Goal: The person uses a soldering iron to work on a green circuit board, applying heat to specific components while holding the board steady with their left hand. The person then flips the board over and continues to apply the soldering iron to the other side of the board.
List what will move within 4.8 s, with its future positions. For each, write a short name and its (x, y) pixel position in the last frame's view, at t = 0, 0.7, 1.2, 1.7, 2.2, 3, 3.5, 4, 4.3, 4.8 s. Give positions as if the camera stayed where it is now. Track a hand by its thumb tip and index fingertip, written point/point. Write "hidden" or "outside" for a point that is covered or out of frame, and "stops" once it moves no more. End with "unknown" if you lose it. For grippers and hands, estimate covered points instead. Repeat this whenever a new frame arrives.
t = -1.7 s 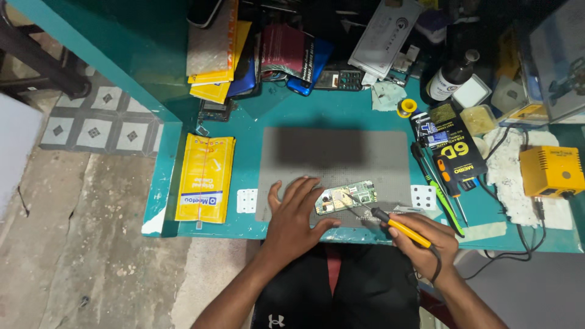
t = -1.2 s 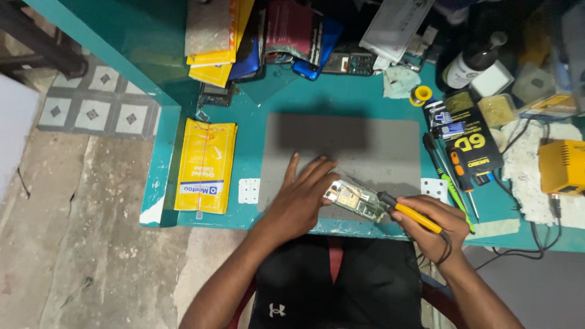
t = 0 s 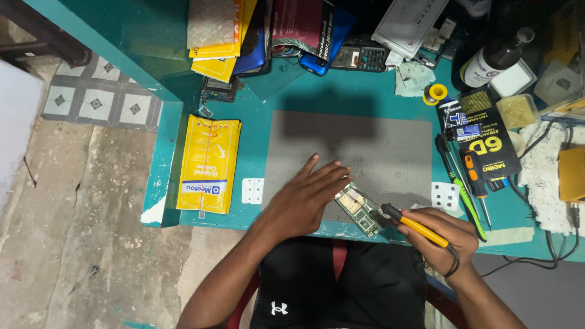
yellow-handled soldering iron: (407, 221) (407, 220) (405, 221) (405, 224) (404, 227) (420, 240) (410, 238) (405, 237) stops
left hand: (318, 199)/(348, 177) (338, 196)/(343, 178) (338, 196)/(341, 182) (339, 200)/(341, 187) (339, 199)/(337, 191) (332, 202)/(340, 188) (339, 209)/(341, 196) stops
right hand: (401, 227)/(408, 207) (403, 227)/(410, 206) (401, 229)/(406, 209) (402, 230)/(408, 210) (400, 230)/(406, 212) (416, 235)/(420, 229) (405, 232)/(411, 224) (400, 232)/(406, 225) stops

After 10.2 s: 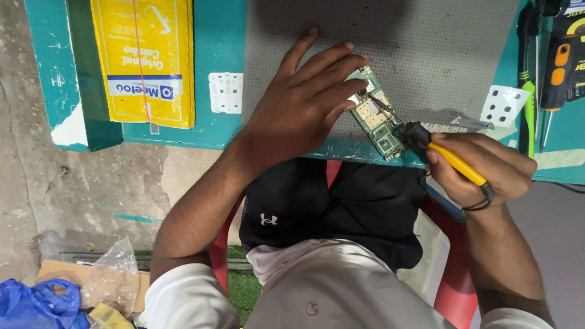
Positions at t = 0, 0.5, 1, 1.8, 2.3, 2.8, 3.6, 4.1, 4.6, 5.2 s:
green circuit board: (374, 113) (374, 113) (374, 114) (379, 113) (388, 110) (388, 115) (384, 101) stops
yellow-handled soldering iron: (434, 146) (434, 147) (437, 148) (440, 135) (446, 133) (448, 138) stops
left hand: (355, 111)/(363, 87) (355, 111)/(365, 89) (355, 111)/(358, 93) (354, 100)/(351, 91) (360, 96)/(359, 84) (361, 98)/(356, 89) (353, 94)/(346, 82) stops
right hand: (430, 141)/(442, 131) (428, 143)/(440, 132) (433, 142)/(444, 132) (434, 138)/(446, 118) (441, 136)/(456, 114) (442, 143)/(457, 123) (443, 144)/(458, 124) (441, 142)/(455, 120) (441, 138)/(455, 121) (447, 133)/(457, 118)

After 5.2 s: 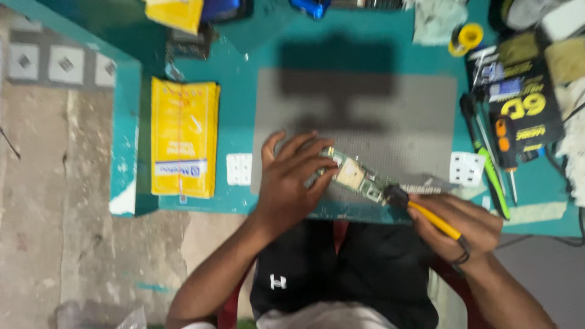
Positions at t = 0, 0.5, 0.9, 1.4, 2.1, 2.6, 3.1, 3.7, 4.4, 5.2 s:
yellow-handled soldering iron: (415, 207) (411, 210) (419, 205) (428, 189) (416, 199) (412, 199) stops
right hand: (414, 202)/(419, 190) (411, 203)/(416, 195) (414, 199)/(421, 191) (420, 197)/(425, 177) (398, 192)/(409, 183) (393, 193)/(404, 183) stops

